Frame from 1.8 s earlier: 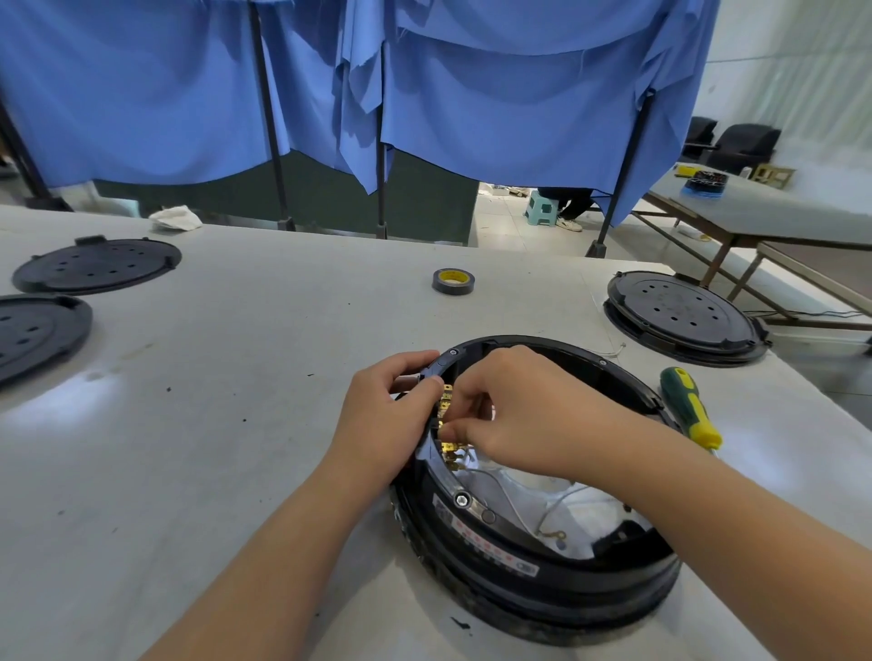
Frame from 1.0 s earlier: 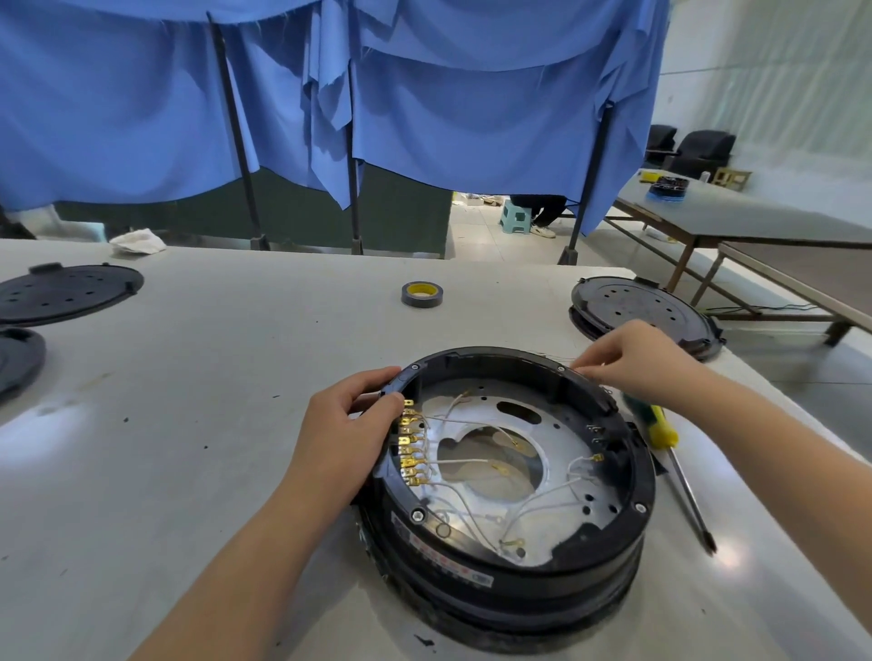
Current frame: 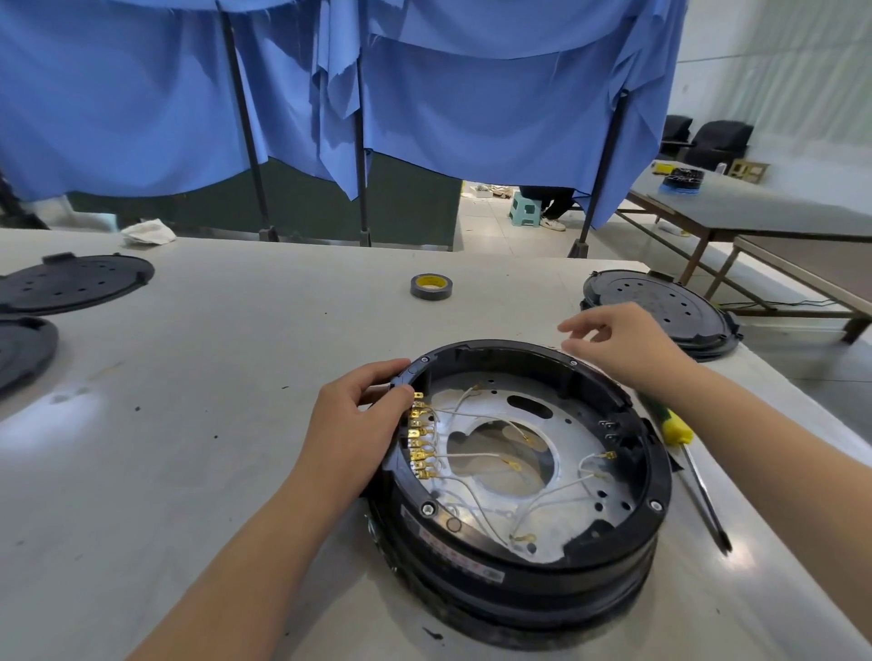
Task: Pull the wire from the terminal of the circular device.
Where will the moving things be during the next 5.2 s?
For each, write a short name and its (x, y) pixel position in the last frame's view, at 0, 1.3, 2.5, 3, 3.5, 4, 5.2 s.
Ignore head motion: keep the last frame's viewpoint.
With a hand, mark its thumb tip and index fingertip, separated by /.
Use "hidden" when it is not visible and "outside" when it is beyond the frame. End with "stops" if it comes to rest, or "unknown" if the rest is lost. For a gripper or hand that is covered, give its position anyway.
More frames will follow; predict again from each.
thin white wire with brass terminals: (477, 457) hidden (455, 414) (565, 351) (533, 346) (524, 341) (559, 347)
right hand: (565, 339)/(555, 330) (409, 463)/(421, 470) (457, 391)/(462, 388) (566, 342)/(571, 343) (555, 373)/(545, 375) (540, 359)/(533, 357) (415, 405)/(411, 404)

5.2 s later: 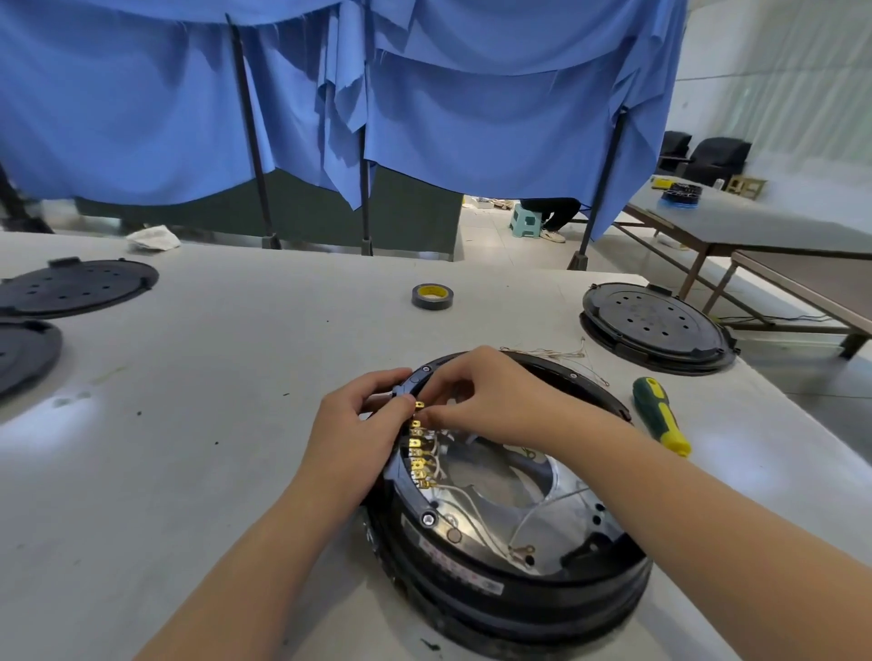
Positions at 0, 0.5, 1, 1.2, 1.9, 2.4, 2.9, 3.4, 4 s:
right hand: (415, 414)/(411, 413) (415, 415)/(409, 418) (416, 413)/(415, 421) (419, 414)/(420, 421) (432, 404)/(428, 402) (428, 428)/(421, 436) (409, 433)/(410, 442) (416, 434)/(421, 444) (418, 434)/(421, 444)

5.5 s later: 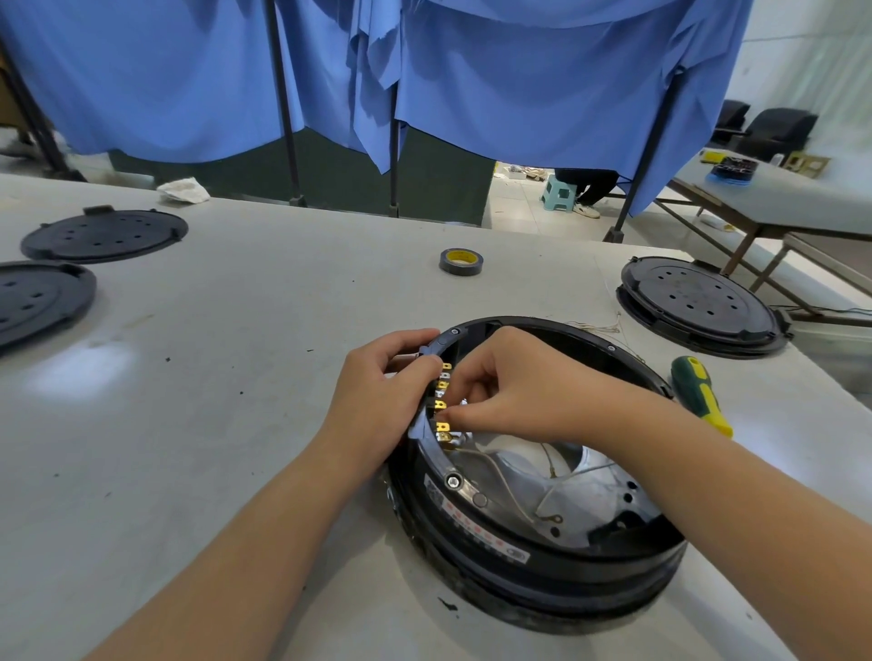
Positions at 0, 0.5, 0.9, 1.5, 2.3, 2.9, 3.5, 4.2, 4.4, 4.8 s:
right hand: (439, 416)/(446, 428) (441, 419)/(450, 429) (448, 417)/(452, 428) (440, 416)/(447, 426) (435, 447)/(457, 444) (440, 443)/(468, 443) (444, 439)/(468, 444) (440, 444)/(460, 450) (443, 443)/(461, 444) (451, 441)/(461, 444)

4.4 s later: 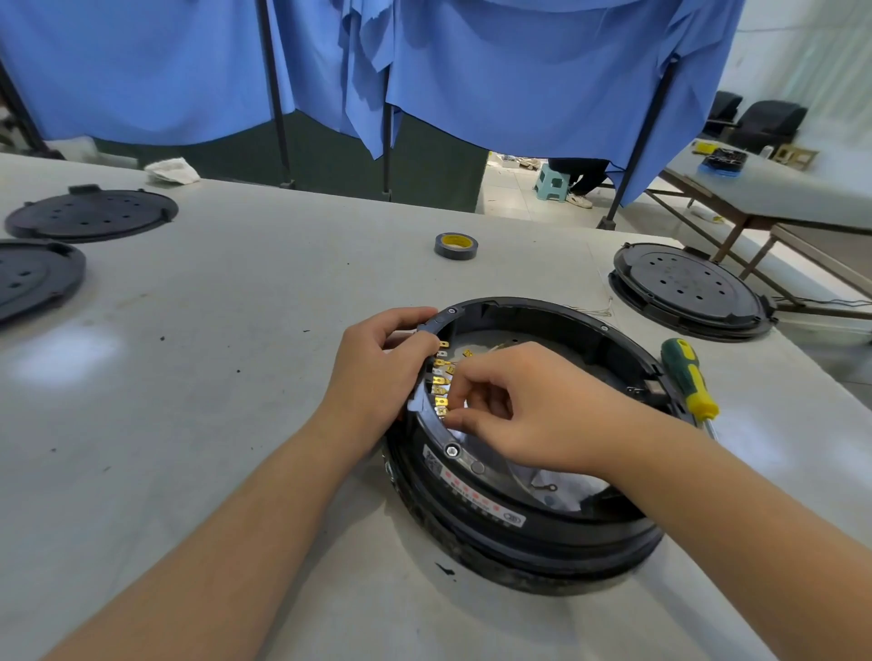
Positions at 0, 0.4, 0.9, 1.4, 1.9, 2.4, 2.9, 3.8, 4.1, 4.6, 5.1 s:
bunch of white wires with brass terminals: (459, 361) (459, 361) (459, 361) (459, 361) (456, 380) stops
left hand: (429, 340)/(443, 309) (428, 342)/(440, 311) (428, 341)/(440, 310) (429, 341)/(443, 311) (428, 342)/(444, 311) (428, 340)/(443, 310) (430, 332)/(412, 330) (430, 341)/(428, 319) stops
right hand: (441, 418)/(459, 419) (449, 417)/(459, 419) (447, 417)/(464, 417) (456, 414)/(456, 421) (453, 382)/(450, 383) (439, 384)/(457, 405) (449, 390)/(453, 404) (450, 389)/(455, 401) (452, 383)/(456, 398) (454, 384)/(456, 395) (452, 389)/(458, 403)

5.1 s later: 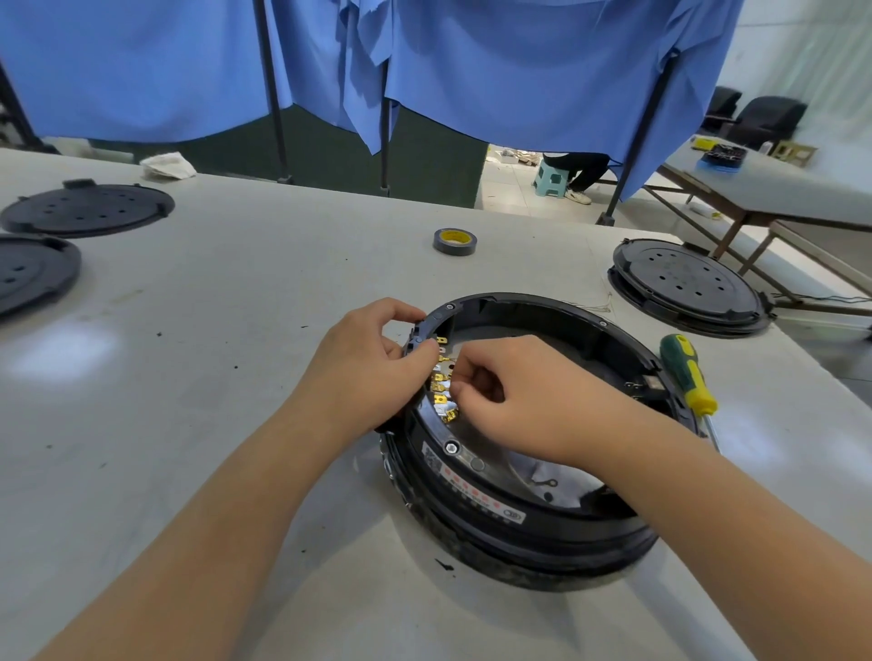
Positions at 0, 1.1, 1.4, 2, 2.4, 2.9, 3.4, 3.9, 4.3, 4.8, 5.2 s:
right hand: (451, 385)/(457, 399) (451, 379)/(455, 392) (452, 381)/(469, 398) (452, 384)/(460, 397) (454, 385)/(462, 397) (447, 388)/(452, 395) (432, 383)/(441, 404) (454, 383)/(456, 395) (459, 383)/(456, 386) (460, 389)/(460, 393) (446, 389)/(461, 383)

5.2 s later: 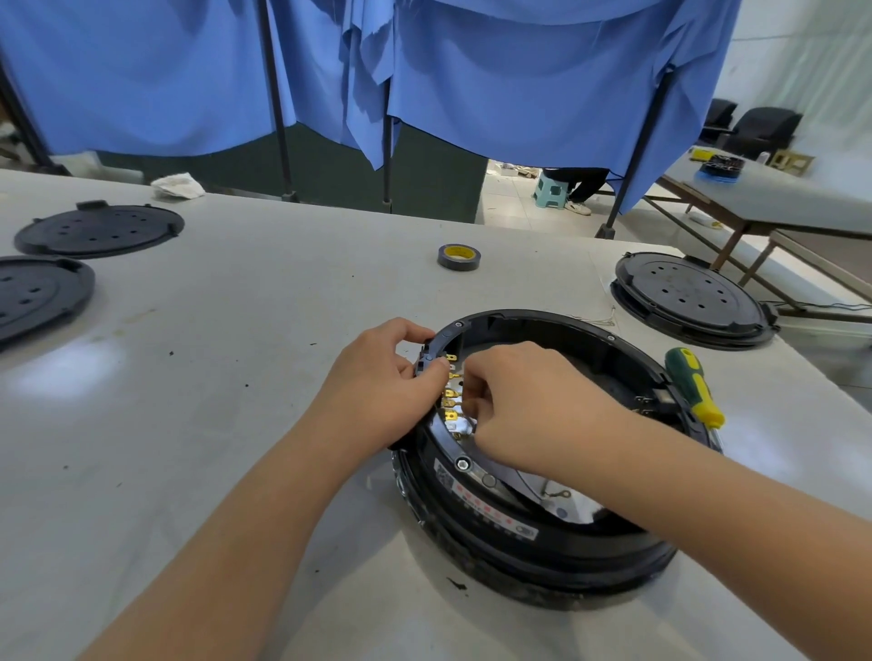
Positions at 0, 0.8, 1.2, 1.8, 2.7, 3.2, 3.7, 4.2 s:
bunch of white wires with brass terminals: (461, 397) (481, 394) (481, 390) (484, 379) (492, 373) (536, 355) (519, 347) (527, 332)
right hand: (455, 407)/(471, 401) (481, 404)/(480, 432) (472, 393)/(469, 402) (467, 391)/(460, 402) (468, 378)/(475, 394) (521, 357)/(528, 366) (504, 356)/(500, 382) (507, 338)/(496, 370)

